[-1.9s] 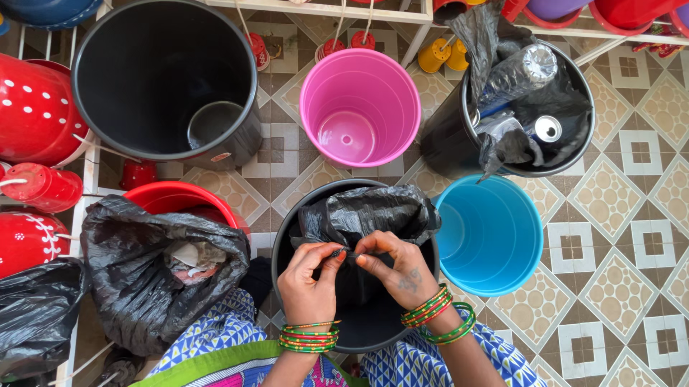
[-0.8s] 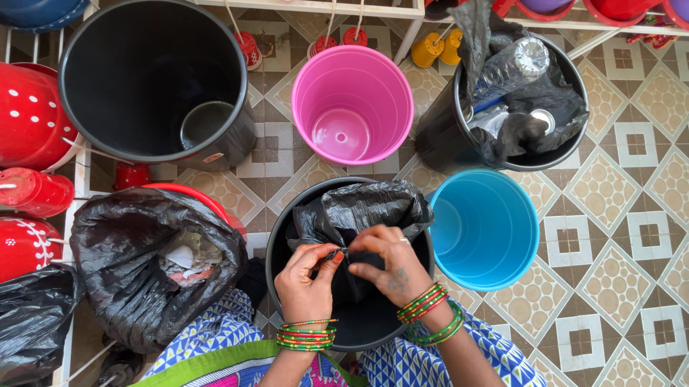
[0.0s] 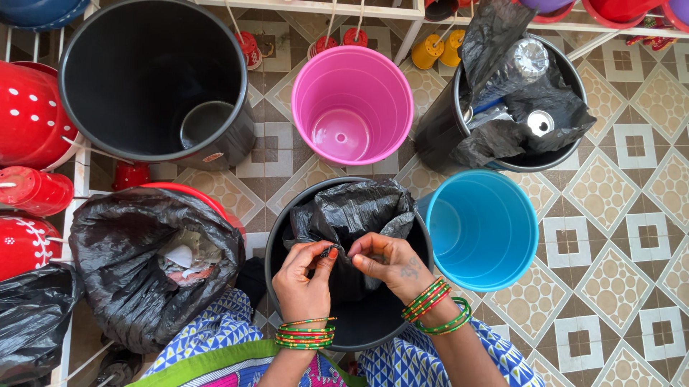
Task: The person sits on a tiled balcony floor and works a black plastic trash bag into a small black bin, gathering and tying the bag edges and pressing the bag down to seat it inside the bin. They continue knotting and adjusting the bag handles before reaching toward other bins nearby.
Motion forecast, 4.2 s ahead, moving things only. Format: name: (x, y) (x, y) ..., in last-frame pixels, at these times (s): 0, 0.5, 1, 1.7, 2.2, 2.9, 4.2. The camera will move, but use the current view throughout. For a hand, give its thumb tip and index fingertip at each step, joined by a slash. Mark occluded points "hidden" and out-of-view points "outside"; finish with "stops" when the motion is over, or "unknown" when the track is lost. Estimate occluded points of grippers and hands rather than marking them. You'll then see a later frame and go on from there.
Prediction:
left hand: (333, 250)/(328, 246) (333, 250)/(329, 244) (342, 255)/(338, 246) (343, 254)/(337, 250) (349, 259)/(345, 251) (345, 256)/(339, 250) (357, 266)/(354, 254)
right hand: (352, 261)/(351, 257) (355, 268)/(358, 246) (358, 253)/(352, 250) (361, 255)/(361, 240) (364, 257)/(361, 252) stops

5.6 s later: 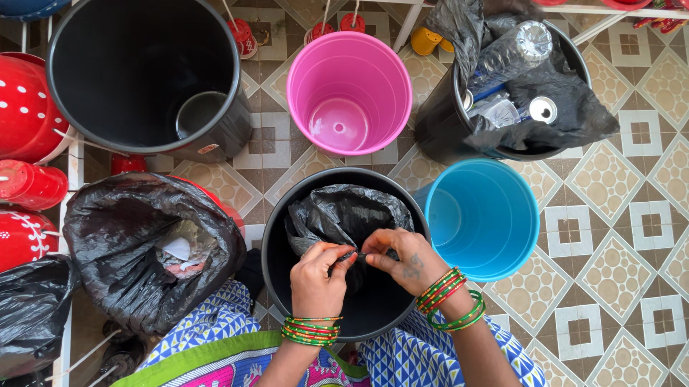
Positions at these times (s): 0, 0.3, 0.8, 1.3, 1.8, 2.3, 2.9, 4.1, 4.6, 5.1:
knotted black plastic trash bag: (348, 226) (350, 226) (346, 227) (346, 228) (343, 229) (343, 229) (332, 233) (350, 239) (354, 228) (352, 226)
left hand: (350, 256)/(347, 248) (356, 260)/(354, 250) (351, 256)/(348, 248) (349, 255)/(347, 245) (352, 257)/(350, 249) (353, 256)/(350, 247) (348, 253)/(346, 246) (373, 301)/(379, 298) (346, 256)/(347, 250) (348, 254)/(346, 245)
right hand: (367, 260)/(366, 249) (368, 259)/(366, 250) (366, 257)/(366, 233) (365, 259)/(363, 251) (366, 256)/(367, 240) (364, 258)/(364, 253) (362, 268)/(365, 256) (384, 247)/(381, 246) (406, 231)/(418, 205) (363, 257)/(361, 247)

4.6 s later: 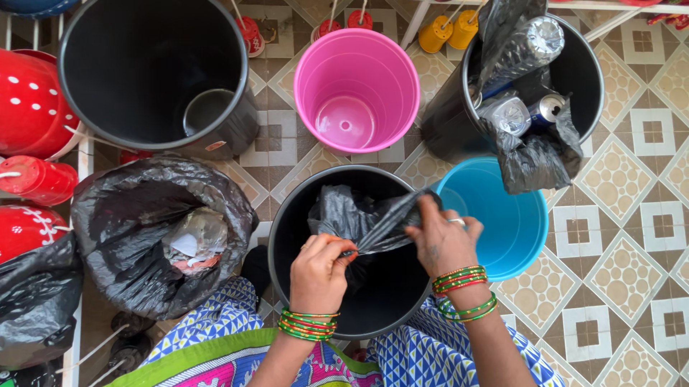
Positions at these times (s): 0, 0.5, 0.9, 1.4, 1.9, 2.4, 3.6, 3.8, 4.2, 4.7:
left hand: (350, 254)/(350, 248) (351, 251)/(350, 243) (356, 254)/(353, 242) (347, 255)/(344, 223) (348, 250)/(346, 244) (354, 257)/(351, 249) (356, 257)/(350, 252) (353, 256)/(349, 250) (349, 254)/(347, 249) (345, 252)/(348, 242)
right hand: (410, 229)/(422, 203) (366, 255)/(365, 244) (368, 253)/(366, 246) (365, 254)/(361, 233) (365, 254)/(363, 244) (369, 254)/(365, 249) (367, 251)/(366, 240) (365, 249)/(361, 239) (366, 244)/(358, 219) (365, 245)/(363, 239)

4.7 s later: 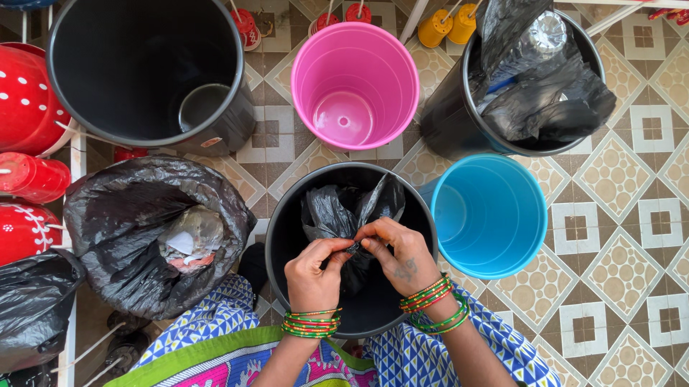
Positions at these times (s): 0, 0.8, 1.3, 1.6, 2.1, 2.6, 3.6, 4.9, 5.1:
knotted black plastic trash bag: (349, 226) (349, 227) (347, 228) (348, 228) (345, 228) (339, 230) (339, 227) (340, 232) (337, 237)
left hand: (344, 251)/(347, 240) (356, 257)/(355, 253) (351, 252)/(352, 247) (344, 255)/(343, 233) (352, 254)/(354, 245) (350, 252)/(351, 241) (350, 251)/(349, 248) (353, 242)/(346, 224) (355, 240)/(351, 233)
right hand: (364, 243)/(362, 237) (365, 242)/(358, 231) (364, 246)/(364, 232) (364, 244)/(363, 227) (365, 243)/(363, 234) (368, 241)/(366, 231) (369, 237)/(372, 227) (364, 233)/(359, 232) (367, 233)/(357, 233)

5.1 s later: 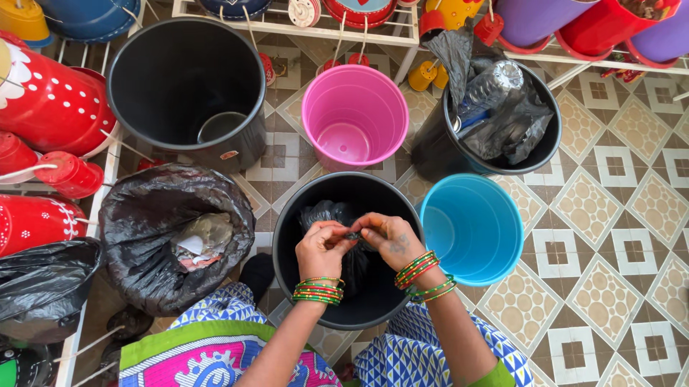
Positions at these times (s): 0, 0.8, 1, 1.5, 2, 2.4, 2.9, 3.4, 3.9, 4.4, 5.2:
right hand: (361, 233)/(353, 233) (367, 231)/(362, 216) (364, 233)/(361, 225) (359, 239)/(361, 222) (364, 248)/(354, 243) (367, 253)/(369, 248) (377, 216)/(390, 212) (362, 237)/(363, 229) (368, 225)/(366, 217) (368, 232)/(368, 225) (363, 245)/(362, 229)

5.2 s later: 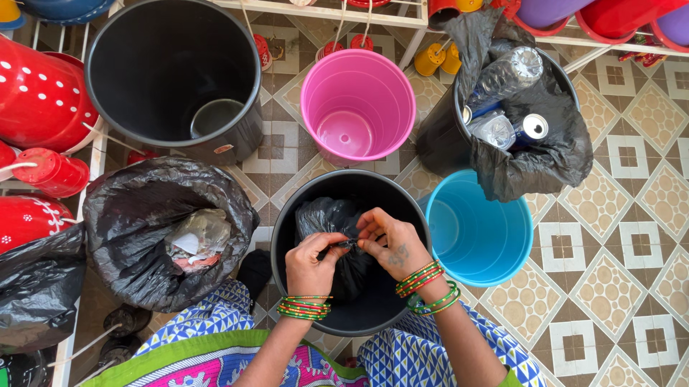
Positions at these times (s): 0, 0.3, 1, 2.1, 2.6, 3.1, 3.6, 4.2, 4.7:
right hand: (363, 245)/(362, 228) (373, 231)/(371, 224) (375, 231)/(372, 224) (357, 234)/(358, 219) (363, 235)/(358, 229) (360, 236)/(359, 217) (355, 248)/(359, 245) (355, 239)/(355, 234) (344, 258)/(347, 231)

